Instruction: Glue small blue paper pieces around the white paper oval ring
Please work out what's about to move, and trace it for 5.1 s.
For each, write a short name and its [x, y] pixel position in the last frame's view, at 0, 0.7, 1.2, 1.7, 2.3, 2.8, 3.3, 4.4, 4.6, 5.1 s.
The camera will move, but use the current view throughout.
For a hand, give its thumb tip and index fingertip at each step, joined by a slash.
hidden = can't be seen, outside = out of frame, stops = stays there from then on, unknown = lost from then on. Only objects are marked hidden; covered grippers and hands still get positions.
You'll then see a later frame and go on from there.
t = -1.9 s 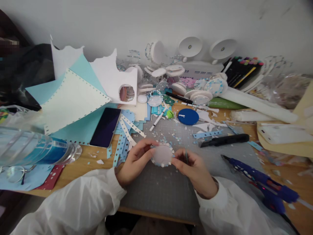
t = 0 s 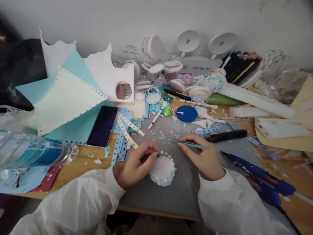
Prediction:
teal tweezers: [191, 144] [191, 146] [188, 147] [189, 146] [191, 146] [185, 152] [184, 154] [185, 154] [188, 150] [189, 148]
left hand: [156, 153]/[157, 152] [162, 168]/[166, 156] [155, 156]/[158, 149] [153, 153]/[157, 150] [152, 152]/[156, 151] [160, 157]/[162, 152] [158, 155]/[160, 156] [158, 152]/[157, 156] [154, 147]/[154, 154] [152, 145]/[152, 146]
right hand: [180, 143]/[181, 143] [182, 144]/[180, 145] [180, 145]/[177, 146] [181, 144]/[180, 144] [181, 144]/[180, 144] [176, 151]/[178, 152] [175, 156]/[176, 153] [177, 154]/[179, 153] [181, 151]/[182, 150] [182, 148]/[184, 148]

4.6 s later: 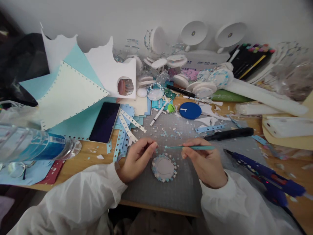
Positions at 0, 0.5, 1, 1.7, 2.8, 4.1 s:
teal tweezers: [191, 148] [192, 146] [186, 177] [147, 196] [149, 184] [149, 176]
small blue paper piece: [166, 147] [167, 144] [164, 144] [155, 162] [166, 161] [163, 155]
left hand: [156, 145]/[156, 151] [154, 142]/[154, 143] [158, 154]/[164, 162] [159, 172]/[156, 186] [162, 181]/[162, 187] [159, 166]/[160, 175]
right hand: [184, 149]/[185, 148] [185, 146]/[187, 145] [179, 169]/[172, 169] [170, 171]/[164, 167] [166, 167]/[165, 173] [170, 160]/[168, 159]

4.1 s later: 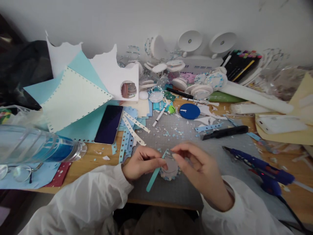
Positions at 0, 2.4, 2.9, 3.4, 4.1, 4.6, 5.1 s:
blue hot glue gun: [261, 169] [261, 169] [261, 169] [241, 154] [213, 132] [204, 139] [203, 138]
left hand: [166, 161]/[166, 170] [164, 158]/[163, 166] [164, 159]/[163, 167] [163, 157]/[162, 166] [163, 156]/[161, 164] [164, 157]/[163, 165] [164, 158]/[164, 167]

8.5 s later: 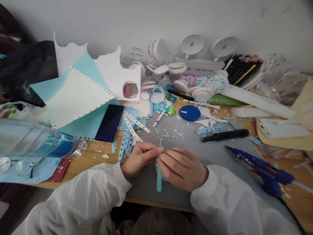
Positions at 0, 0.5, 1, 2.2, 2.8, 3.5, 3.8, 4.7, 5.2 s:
teal tweezers: [159, 170] [209, 140] [202, 147] [197, 148] [194, 148] [194, 141] [196, 135] [189, 140] [191, 134]
small blue paper piece: hidden [182, 144] [180, 157] [177, 160] [177, 161] hidden hidden hidden hidden
left hand: [163, 148]/[155, 160] [168, 162]/[172, 155] [165, 154]/[168, 155] [164, 154]/[166, 156] [163, 155]/[166, 156] [162, 156]/[166, 156] [162, 155]/[167, 155] [161, 172]/[166, 167] [164, 169]/[167, 167]
right hand: [166, 166]/[158, 164] [198, 141]/[206, 141] [194, 150]/[199, 148] [190, 151]/[195, 150] [188, 150]/[192, 150] [191, 141]/[194, 141] [192, 136]/[195, 134] [188, 137]/[187, 138] [184, 145]/[184, 143]

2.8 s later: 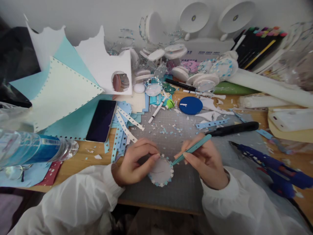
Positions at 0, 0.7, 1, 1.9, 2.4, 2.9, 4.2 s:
white paper oval ring with blue trim: [161, 171] [160, 173] [160, 167] [162, 168] [162, 168] [161, 167] [157, 162]
teal tweezers: [192, 149] [192, 141] [195, 132] [187, 139] [189, 131] [176, 151] [175, 152]
left hand: [156, 157]/[160, 158] [156, 158]/[160, 159] [156, 157]/[161, 158] [154, 176]/[160, 171] [157, 172]/[161, 169] [159, 174]/[161, 170] [154, 166]/[154, 167]
right hand: [185, 152]/[189, 152] [189, 141]/[192, 140] [190, 134]/[194, 132] [186, 136]/[184, 136] [181, 145]/[181, 142] [163, 157]/[167, 159] [162, 154]/[165, 157]

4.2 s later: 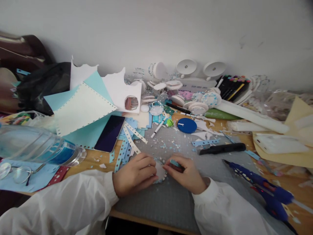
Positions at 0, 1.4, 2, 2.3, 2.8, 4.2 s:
white paper oval ring with blue trim: [159, 172] [156, 164] [157, 163] [158, 164] [159, 167] [160, 166]
teal tweezers: [175, 164] [190, 146] [186, 149] [187, 149] [187, 151] [205, 152]
left hand: [157, 175]/[157, 176] [162, 175]/[162, 154] [161, 177]/[162, 153] [163, 179]/[163, 154] [163, 181]/[167, 153] [163, 179]/[167, 153]
right hand: [164, 165]/[166, 169] [179, 145]/[180, 144] [176, 147]/[178, 147] [177, 147]/[178, 148] [176, 148]/[178, 149] [192, 148]/[195, 152]

